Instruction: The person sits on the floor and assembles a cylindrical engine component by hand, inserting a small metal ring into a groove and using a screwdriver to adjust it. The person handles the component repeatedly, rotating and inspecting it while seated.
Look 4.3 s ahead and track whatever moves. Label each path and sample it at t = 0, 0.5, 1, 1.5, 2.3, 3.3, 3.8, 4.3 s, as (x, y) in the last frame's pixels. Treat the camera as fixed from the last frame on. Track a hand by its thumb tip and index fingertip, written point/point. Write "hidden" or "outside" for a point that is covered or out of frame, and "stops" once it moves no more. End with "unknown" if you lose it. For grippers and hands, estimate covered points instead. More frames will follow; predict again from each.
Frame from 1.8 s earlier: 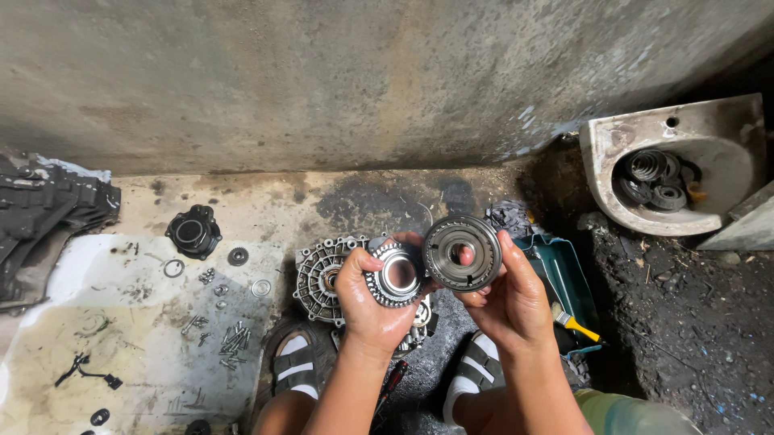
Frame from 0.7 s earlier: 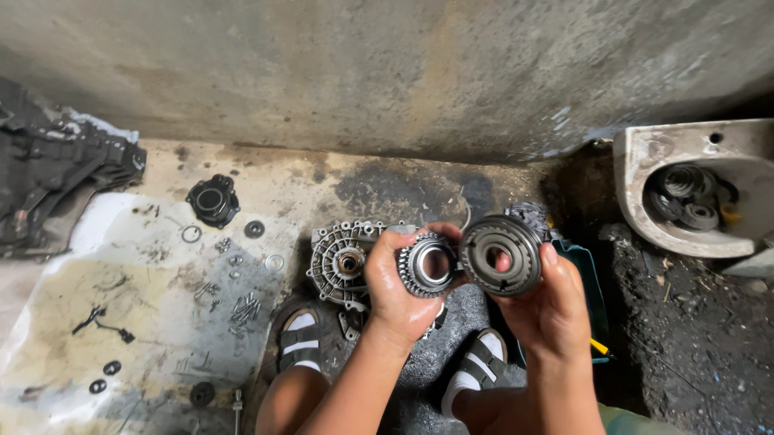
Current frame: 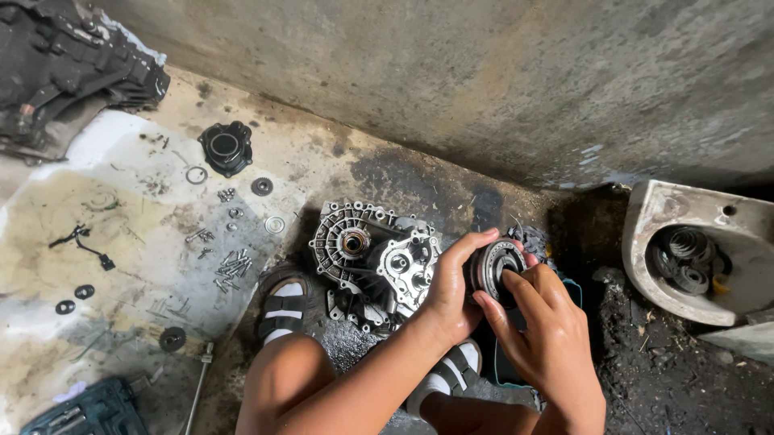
toothed steel gear: (476, 272) (479, 282) (474, 272) (471, 281) (459, 277) hidden hidden (442, 256)
round steel synchronizer hub: (501, 273) (505, 277) (499, 270) (499, 277) (488, 276) (428, 257) (425, 242) (471, 263)
left hand: (488, 230)/(516, 245) (498, 248)/(527, 252) (486, 235)/(514, 242) (492, 244)/(516, 249) (476, 237)/(511, 252) (405, 218)/(454, 231) (405, 198)/(449, 218) (445, 223)/(490, 232)
right hand: (481, 300)/(506, 274) (479, 315)/(511, 276) (484, 305)/(507, 265) (501, 307)/(510, 280) (481, 318)/(501, 282) (473, 285)/(466, 285) (452, 282)/(468, 258) (447, 289)/(491, 234)

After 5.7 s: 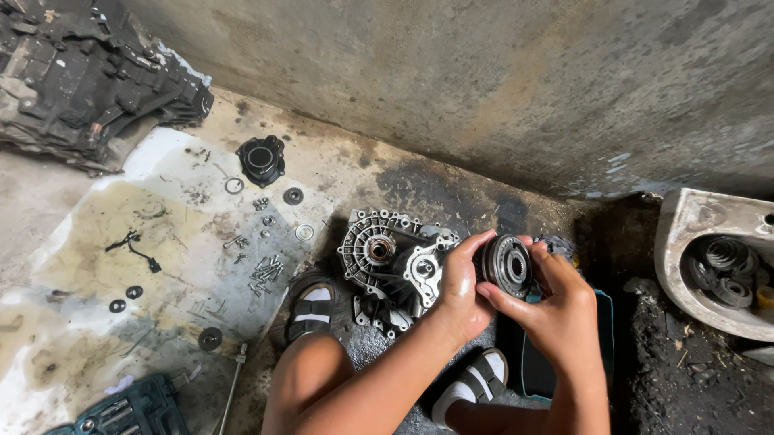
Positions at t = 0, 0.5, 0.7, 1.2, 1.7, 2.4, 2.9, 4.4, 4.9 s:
toothed steel gear: (483, 265) (485, 266) (488, 264) (488, 271) (490, 271) (492, 279) (489, 278) (499, 271) (509, 279)
round steel synchronizer hub: (508, 267) (512, 265) (517, 264) (518, 272) (519, 272) (524, 281) (521, 279) (519, 269) (527, 280)
left hand: (489, 230)/(525, 240) (493, 228)/(536, 238) (498, 225)/(536, 232) (499, 233)/(541, 245) (502, 229)/(544, 240) (507, 237)/(531, 248) (503, 235)/(541, 253) (499, 226)/(521, 241) (517, 240)/(529, 250)
right hand: (484, 286)/(527, 239) (513, 294)/(536, 245) (506, 299)/(542, 237) (504, 310)/(530, 246) (495, 300)/(532, 246) (508, 312)/(542, 250) (526, 311)/(553, 262) (527, 296)/(535, 253) (508, 310)/(533, 254)

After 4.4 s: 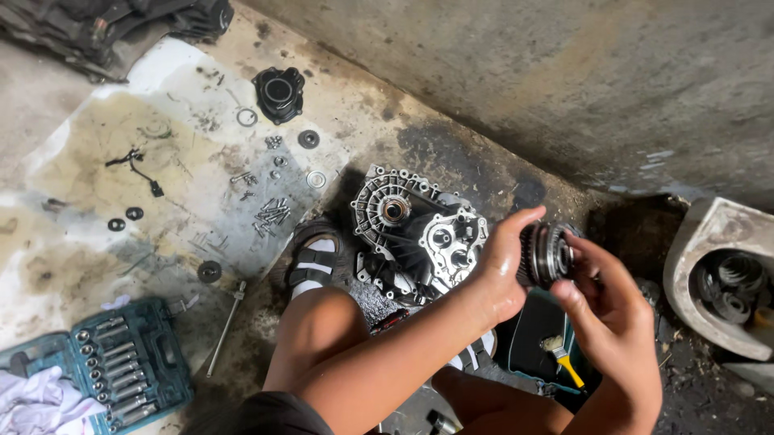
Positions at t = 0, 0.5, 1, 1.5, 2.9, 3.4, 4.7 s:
toothed steel gear: (528, 254) (536, 264) (531, 273) hidden hidden hidden hidden
round steel synchronizer hub: (553, 256) (559, 268) (561, 279) (556, 281) (529, 295) (536, 307) (519, 275)
small metal synchronizer key: hidden hidden hidden hidden (611, 296) (620, 309) (544, 284)
left hand: (539, 207)/(559, 227) (554, 225)/(564, 237) (558, 234)/(572, 249) (560, 233)/(593, 260) (523, 249)/(567, 285) (524, 264)/(571, 298) (511, 229)/(551, 255)
right hand: (559, 285)/(574, 242) (536, 297)/(573, 243) (535, 308)/(588, 254) (649, 278)/(630, 264) (632, 300)/(618, 283) (645, 304)/(623, 305) (558, 297)/(557, 287)

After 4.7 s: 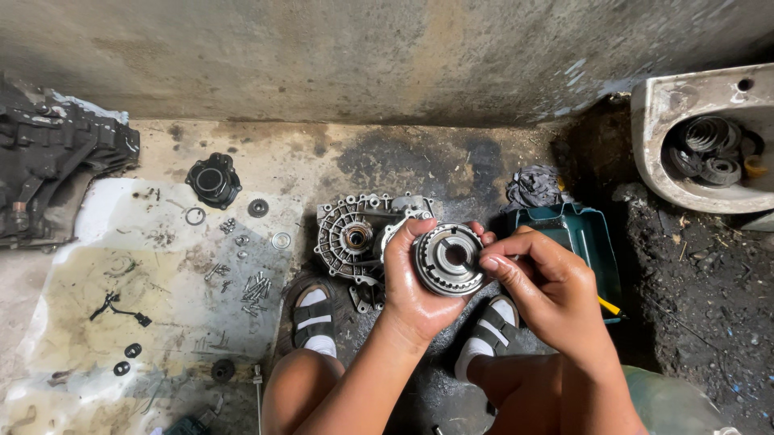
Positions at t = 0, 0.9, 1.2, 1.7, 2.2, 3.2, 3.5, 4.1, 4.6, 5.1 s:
round steel synchronizer hub: (451, 259) (448, 254) (449, 253) (450, 251) (455, 256) (474, 279) (479, 280) (484, 282) (494, 283) (493, 279)
small metal synchronizer key: (476, 257) (480, 260) (474, 259) (472, 258) (479, 266) (515, 245) (517, 243) (499, 251) hidden hidden
left hand: (425, 220)/(471, 226) (419, 218)/(466, 222) (420, 217)/(464, 221) (421, 216)/(464, 221) (429, 223)/(466, 223) (454, 238)/(498, 243) (461, 239)/(503, 247) (469, 239)/(498, 244) (483, 241)/(499, 247) (481, 238)/(501, 242)
right hand: (493, 263)/(489, 254) (490, 260)/(496, 254) (483, 260)/(495, 254) (481, 258)/(490, 252) (493, 272)/(497, 271) (536, 250)/(523, 236) (532, 246)/(525, 238) (512, 258)/(512, 245) (516, 267)/(511, 246) (515, 261)/(510, 244)

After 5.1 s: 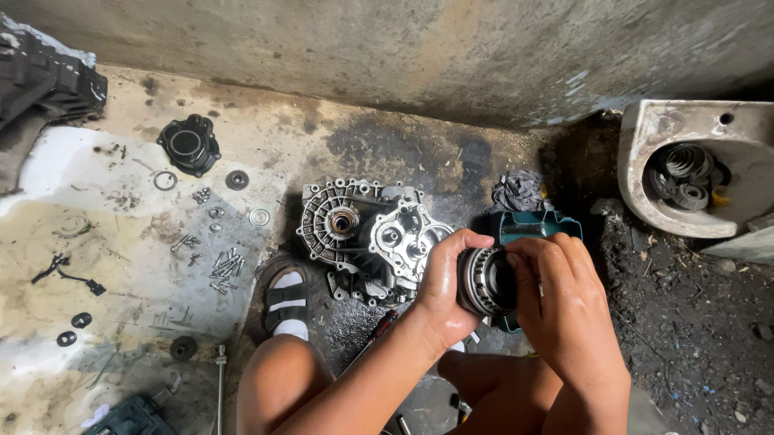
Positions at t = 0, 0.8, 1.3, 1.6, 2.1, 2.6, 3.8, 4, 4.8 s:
round steel synchronizer hub: (490, 280) (485, 280) (486, 281) (485, 281) (485, 281) (495, 271) (487, 252) stops
small metal synchronizer key: hidden hidden (533, 257) (527, 255) (510, 267) (492, 274) (485, 268) stops
left hand: (482, 238)/(501, 244) (472, 235)/(514, 254) (474, 236)/(510, 248) (474, 236)/(500, 246) (476, 234)/(503, 254) (481, 231)/(517, 245) (463, 220)/(504, 224) (466, 221)/(503, 226) (460, 218)/(498, 219)
right hand: (518, 265)/(517, 248) (563, 241)/(547, 213) (549, 252)/(538, 237) (541, 263)/(526, 237) (527, 267)/(519, 253) (501, 289)/(501, 271) (494, 278)/(498, 269) (493, 277)/(495, 270) (487, 280)/(491, 267)

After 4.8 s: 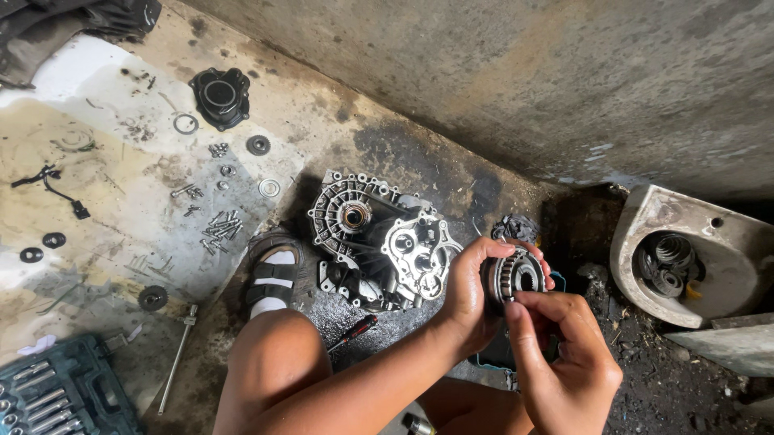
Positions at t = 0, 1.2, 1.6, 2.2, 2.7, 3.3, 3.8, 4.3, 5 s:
round steel synchronizer hub: (516, 279) (518, 280) (518, 281) (514, 281) (514, 286) (496, 306) (497, 305) stops
thin wire spring ring: hidden hidden hidden (476, 231) (489, 230) hidden hidden hidden (598, 279)
left hand: (501, 245)/(535, 256) (503, 246)/(535, 259) (504, 247)/(536, 259) (502, 248)/(534, 259) (498, 245)/(538, 262) (486, 259)/(527, 284) (490, 259)/(551, 269) (492, 259)/(542, 276) (496, 263)/(545, 280)
right hand: (515, 310)/(521, 299) (524, 306)/(527, 298) (525, 302)/(529, 297) (509, 307)/(519, 300) (600, 291)/(593, 285) (517, 255)/(499, 256) (608, 275)/(592, 266) (615, 293)/(596, 286) (606, 309)/(601, 248)

